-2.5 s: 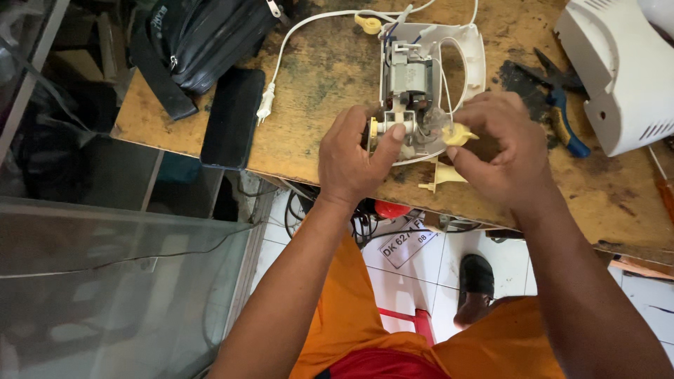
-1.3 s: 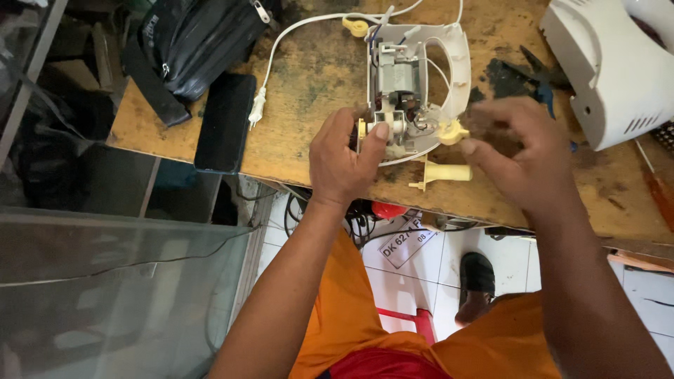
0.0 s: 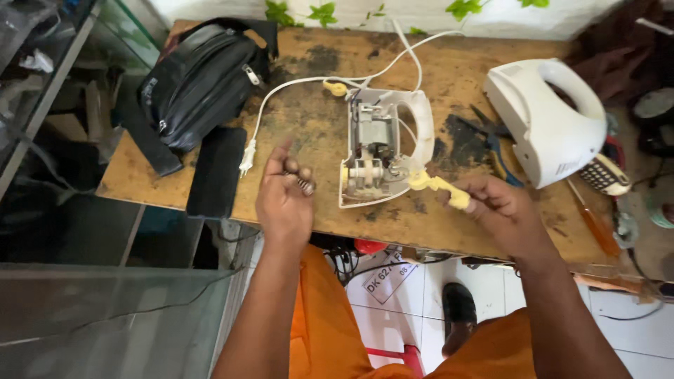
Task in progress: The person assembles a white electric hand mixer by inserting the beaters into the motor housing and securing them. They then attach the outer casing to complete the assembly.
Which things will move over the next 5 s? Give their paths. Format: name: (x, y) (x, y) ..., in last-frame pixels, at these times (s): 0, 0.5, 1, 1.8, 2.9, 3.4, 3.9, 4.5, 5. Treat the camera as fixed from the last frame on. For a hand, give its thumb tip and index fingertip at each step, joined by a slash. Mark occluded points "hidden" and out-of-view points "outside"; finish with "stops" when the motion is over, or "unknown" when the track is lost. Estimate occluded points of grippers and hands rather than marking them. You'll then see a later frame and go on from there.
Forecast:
yellow plastic ejector lever: (447, 191) (462, 181) (471, 188) (463, 188) (463, 186) (473, 182) (471, 182) (473, 186) (470, 209)
small metal coil spring: (304, 185) hidden hidden hidden hidden (481, 192) hidden hidden (453, 208)
left hand: (297, 182)/(289, 138) (423, 188)/(397, 141) (475, 192)/(451, 143) (474, 199)/(462, 149) (465, 191)/(443, 189) (487, 196)/(468, 182) (483, 193)/(478, 188) (475, 189)/(469, 189) (453, 217)/(451, 210)
right hand: (462, 204)/(451, 191) (477, 192)/(467, 185) (480, 197)/(464, 188) (462, 209)/(457, 182) (463, 212)/(469, 179) (467, 204)/(471, 177) (461, 206)/(468, 178) (466, 210)/(472, 184) (462, 219)/(466, 201)

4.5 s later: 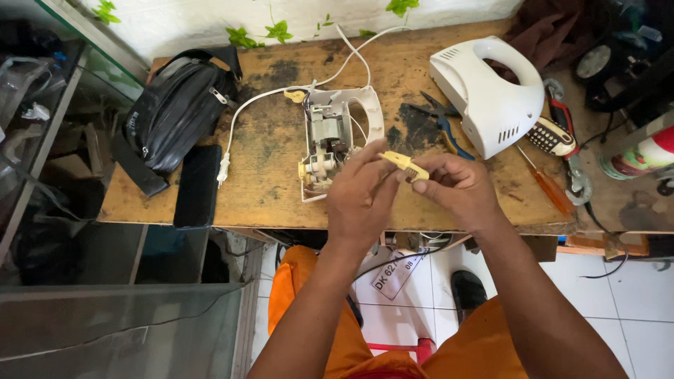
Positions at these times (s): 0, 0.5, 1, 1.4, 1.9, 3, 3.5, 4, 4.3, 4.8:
yellow plastic ejector lever: (405, 165) (411, 188) (410, 193) (406, 192) (410, 188) (388, 153) (372, 164) (358, 163) (345, 166) (343, 167)
small metal coil spring: hidden (397, 189) (401, 192) (404, 195) (408, 190) (384, 154) (373, 167) (357, 168) (349, 171) (344, 173)
left hand: (401, 167)/(397, 168) (395, 197)/(392, 191) (396, 205)/(386, 196) (391, 200)/(383, 192) (360, 214)/(359, 204) (358, 169)/(359, 141) (350, 173)/(343, 142) (338, 171)/(331, 139) (333, 175)/(329, 148) (337, 184)/(327, 151)
right hand: (410, 189)/(413, 165) (409, 198)/(410, 181) (412, 201)/(406, 190) (408, 206)/(404, 188) (409, 195)/(405, 177) (391, 160)/(392, 148) (374, 172)/(372, 158) (362, 171)/(361, 155) (354, 176)/(352, 163) (353, 174)/(345, 165)

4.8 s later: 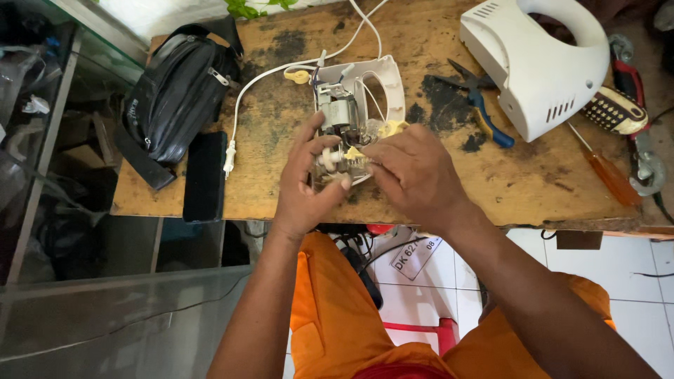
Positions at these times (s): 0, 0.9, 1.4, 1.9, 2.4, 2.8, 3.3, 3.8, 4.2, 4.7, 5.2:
yellow plastic ejector lever: (358, 156) (368, 155) (366, 155) (363, 154) (357, 156) (361, 158) (361, 158) (359, 158) (371, 163) (364, 159) (373, 161)
right hand: (369, 164)/(360, 153) (372, 169)/(382, 142) (375, 168)/(376, 160) (375, 166)/(376, 158) (372, 165)/(374, 163) (386, 168)/(379, 161) (375, 176)/(381, 165) (364, 169)/(382, 165) (384, 178)/(384, 155) (378, 178)/(380, 155) (403, 152)/(391, 136)

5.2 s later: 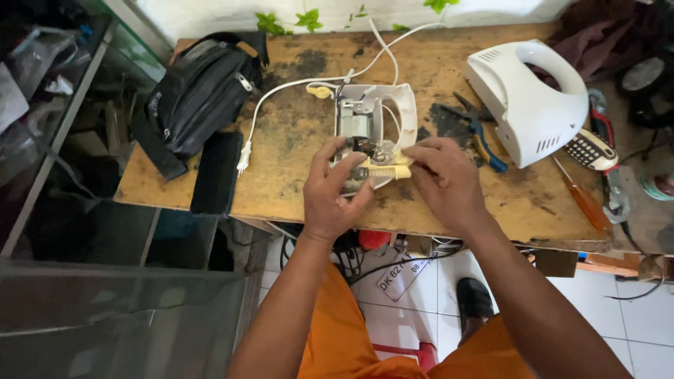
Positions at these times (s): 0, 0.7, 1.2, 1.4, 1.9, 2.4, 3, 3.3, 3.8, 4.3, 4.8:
yellow plastic ejector lever: (386, 171) (389, 168) (388, 167) (387, 167) (387, 167) (383, 171) (386, 170) (389, 169) (428, 154) (443, 128) (444, 129)
small metal coil spring: (379, 173) (381, 170) (381, 171) (381, 170) (381, 169) (375, 172) (379, 172) (379, 173) (408, 152) (436, 130) (440, 131)
yellow speed selector switch: (402, 158) (404, 149) (402, 150) (399, 152) (409, 150) (409, 150) (409, 150) (409, 150) (409, 150) (409, 150) (395, 140)
left hand: (371, 180)/(363, 158) (370, 175)/(362, 158) (373, 173)/(361, 155) (373, 176)/(361, 158) (371, 173)/(364, 154) (370, 176)/(358, 157) (375, 176)/(363, 151) (374, 183)/(362, 150) (381, 181)/(365, 140) (397, 176)/(391, 128) (389, 161)/(391, 132)
right hand: (414, 165)/(405, 150) (413, 161)/(402, 137) (407, 174)/(391, 125) (403, 177)/(391, 137) (416, 175)/(411, 121) (402, 189)/(406, 170) (389, 183)/(395, 171) (392, 180)/(400, 169) (429, 163)/(429, 150) (450, 136)/(452, 132) (455, 139)/(461, 127)

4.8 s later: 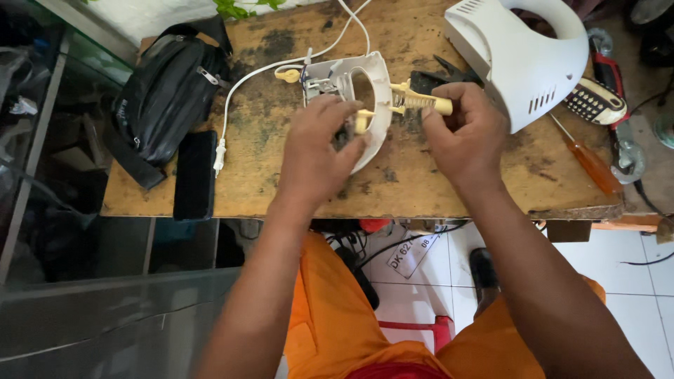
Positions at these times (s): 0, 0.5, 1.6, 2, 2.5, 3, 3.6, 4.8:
open white mixer housing with motor: (350, 109) (353, 117) (335, 120) (332, 122) stops
yellow plastic ejector lever: (419, 100) (417, 107) (396, 103) (385, 118) stops
small metal coil spring: (415, 103) (410, 112) (395, 120) hidden hidden hidden hidden hidden
yellow speed selector switch: (362, 121) (356, 131) (380, 144) (380, 142) (378, 146) (375, 143) (370, 139) (370, 139)
left hand: (363, 143)/(360, 111) (359, 148)/(355, 113) (291, 136)/(293, 118) (302, 139)/(301, 125) (299, 138)/(301, 126) (287, 138)/(303, 129) (289, 136)/(303, 131) (299, 138)/(305, 140)
right hand: (432, 110)/(438, 95) (418, 126)/(430, 108) (406, 112)/(416, 100) (368, 155)/(375, 131) (371, 151)/(375, 137) (344, 119)/(345, 118) (354, 118)/(348, 106) (386, 119)/(390, 101)

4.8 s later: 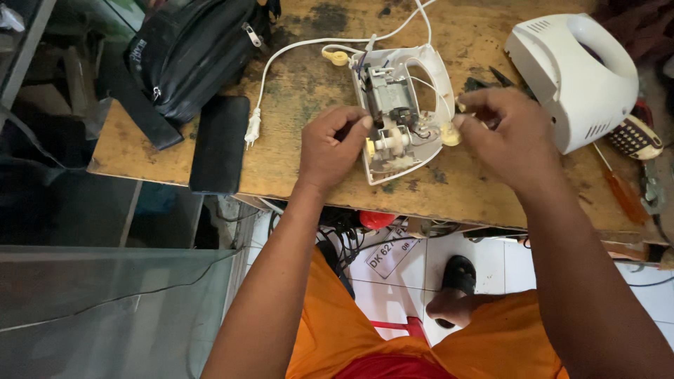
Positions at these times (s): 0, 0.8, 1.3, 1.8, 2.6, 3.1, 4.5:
open white mixer housing with motor: (401, 112) (388, 115) (384, 118) (384, 119) (394, 126) (389, 124) (400, 112)
white power cord with yellow strain relief: (337, 57) (337, 57) (337, 57) (337, 57) (316, 98) (313, 93) (360, 36)
left hand: (367, 120)/(369, 123) (371, 127)/(359, 115) (360, 126)/(362, 121) (343, 107)/(326, 73) (332, 112)/(328, 86) (325, 110)/(329, 96) (350, 40)/(349, 4)
right hand: (461, 118)/(462, 100) (386, 57)/(385, 56) (363, 74)/(354, 67) (356, 91)/(347, 86) (356, 80)/(356, 79) (367, 83)/(368, 86) (499, 119)/(496, 107)

